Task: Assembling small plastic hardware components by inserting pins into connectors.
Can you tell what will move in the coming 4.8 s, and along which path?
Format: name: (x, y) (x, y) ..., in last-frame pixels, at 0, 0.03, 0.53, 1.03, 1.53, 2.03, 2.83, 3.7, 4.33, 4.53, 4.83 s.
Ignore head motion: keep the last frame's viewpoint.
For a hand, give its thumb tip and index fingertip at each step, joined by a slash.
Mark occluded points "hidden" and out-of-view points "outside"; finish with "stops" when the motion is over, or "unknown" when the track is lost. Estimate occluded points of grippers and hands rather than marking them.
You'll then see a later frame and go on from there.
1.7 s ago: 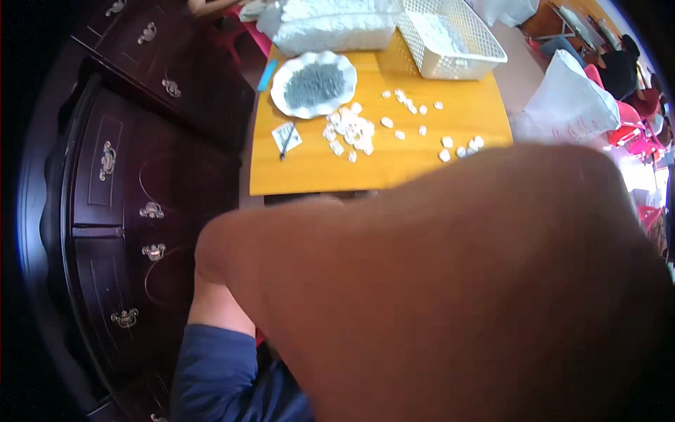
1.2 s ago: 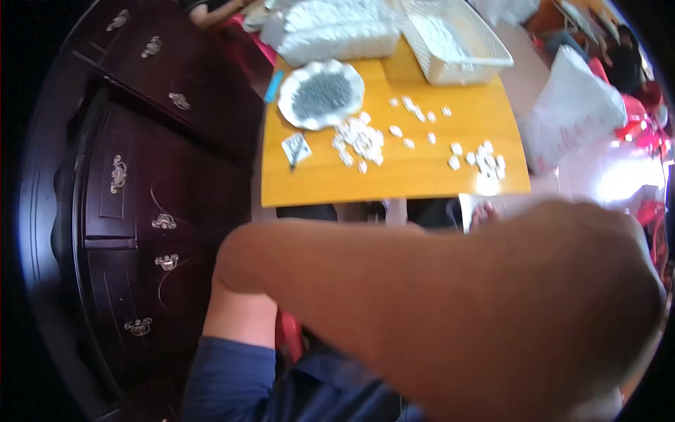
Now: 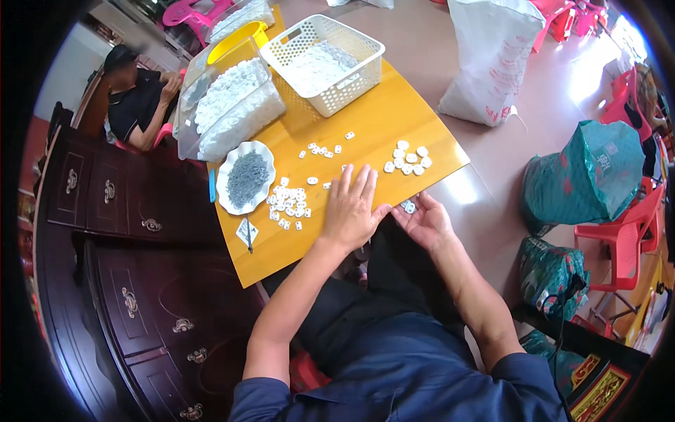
bunch of assembled white connectors: (408, 158) (408, 158) (408, 158) (408, 158) (408, 158) (412, 157) hidden hidden (347, 43) hidden hidden
left hand: (388, 207)/(374, 172) (389, 212)/(375, 176) (384, 192)/(383, 163) (403, 218)/(409, 190) (410, 214)/(403, 176) (422, 173)/(415, 138) (446, 205)/(449, 191) (375, 246)/(367, 224) outside outside outside
right hand: (422, 190)/(405, 185) (421, 190)/(404, 185) (418, 189)/(402, 184) (418, 189)/(401, 182) (419, 188)/(402, 181) (422, 188)/(407, 184) (440, 180)/(429, 178) (377, 224)/(362, 220) (358, 20)/(353, 28) (317, 68)/(312, 65) (262, 167)/(256, 159)

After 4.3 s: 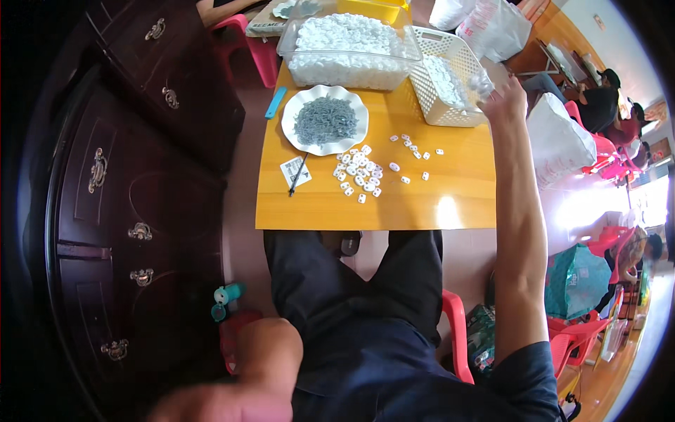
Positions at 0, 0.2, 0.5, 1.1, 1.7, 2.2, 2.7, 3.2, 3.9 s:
pinch of metal pins: hidden hidden hidden hidden (340, 109) (413, 145) (405, 151) (372, 161) (378, 165)
bunch of white connector shells: (363, 177) (363, 177) (363, 177) (363, 177) (363, 177) (367, 176) (393, 176) (388, 182) (388, 182)
right hand: (509, 81)/(497, 80) (472, 90)/(467, 84) (352, 121)/(350, 110) (342, 122)/(338, 116) (345, 109)/(341, 105) (413, 147)/(413, 140) (404, 154)/(403, 147) (379, 167)/(376, 162) (406, 186)/(405, 174)

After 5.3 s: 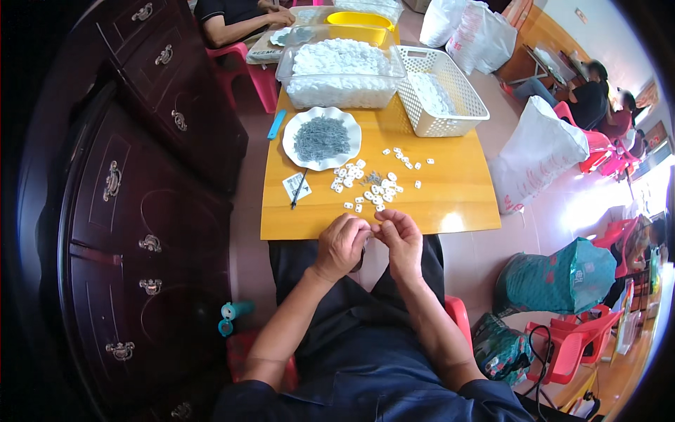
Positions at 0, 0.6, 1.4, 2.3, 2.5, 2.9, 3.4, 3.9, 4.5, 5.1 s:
small white two-hole insert: hidden hidden (381, 199) (386, 237) (387, 246) (383, 252) (392, 246) (389, 249) (384, 250) (379, 250)
left hand: (366, 229)/(365, 228) (343, 212)/(343, 208) (366, 225)/(360, 222) (366, 235)/(368, 232) (380, 244)/(382, 242) (380, 244)/(383, 241) (381, 244)/(382, 232) (380, 249)/(381, 235) (376, 249)/(378, 235) (373, 248)/(376, 237)
right hand: (383, 222)/(382, 213) (401, 209)/(399, 204) (381, 204)/(387, 201) (396, 232)/(396, 230) (390, 243)/(388, 240) (391, 249)/(384, 252) (397, 244)/(392, 245) (393, 247)/(389, 245) (388, 249)/(384, 246) (380, 250)/(379, 247)

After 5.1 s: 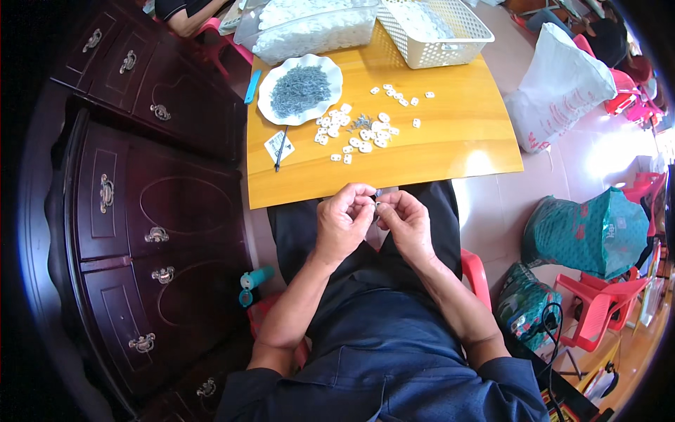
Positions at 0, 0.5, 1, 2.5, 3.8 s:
small white two-hole insert: (378, 205) (386, 204) (394, 203) (390, 202) (384, 208)
white oval connector shell: (354, 142) (354, 142) (354, 143) (361, 197) (373, 204)
left hand: (369, 204)/(371, 191) (352, 182)/(353, 168) (355, 153)/(354, 144) (364, 201)/(365, 191) (372, 212)/(375, 197)
right hand: (380, 205)/(378, 202) (390, 202)/(388, 198) (396, 203)/(394, 199) (394, 201)/(392, 197) (388, 207)/(385, 202)

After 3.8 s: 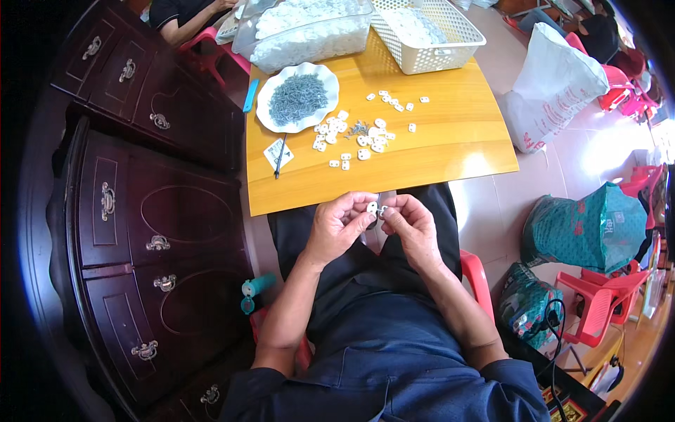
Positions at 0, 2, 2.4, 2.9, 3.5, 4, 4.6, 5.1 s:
white oval connector shell: (372, 208) (374, 215) (375, 215) (419, 163) (446, 143) stops
left hand: (371, 215)/(374, 200) (378, 221)/(377, 207) (379, 220)/(380, 206) (365, 191)/(362, 174) (380, 170)/(377, 150) (398, 166)/(390, 145) (401, 195)/(398, 177) (392, 192)/(390, 190)
right hand: (387, 210)/(384, 205) (383, 209)/(376, 220) (384, 210)/(376, 221) (426, 161)/(427, 166) (460, 138)/(463, 135) unknown

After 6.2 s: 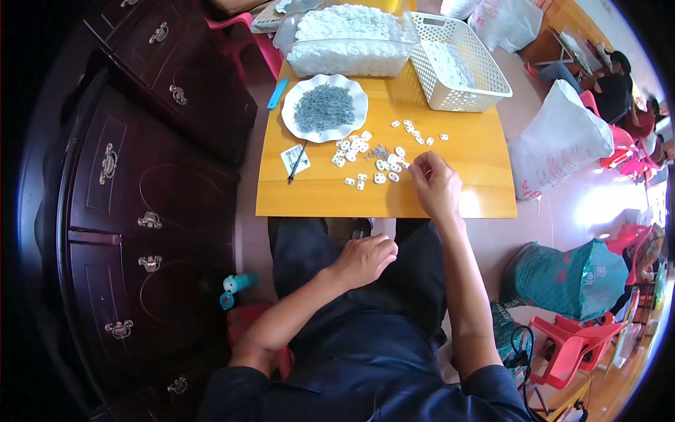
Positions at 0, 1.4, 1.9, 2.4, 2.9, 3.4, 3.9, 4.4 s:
small white two-hole insert: (406, 166) (384, 232) (386, 234) (383, 235) (380, 234) (378, 232) (384, 232) (400, 228)
left hand: (394, 259)/(390, 253) (377, 229)/(377, 223) (377, 231)/(377, 221) (376, 232)/(377, 222) (374, 230)/(374, 224) (373, 230)/(373, 224) (374, 230)/(379, 218) (384, 197)/(391, 178)
right hand: (414, 168)/(420, 165) (388, 235)/(386, 229) (388, 237)/(386, 231) (386, 237)/(385, 233) (384, 236)/(383, 234) (379, 236)/(380, 233) (387, 234)/(387, 230) (402, 231)/(402, 226)

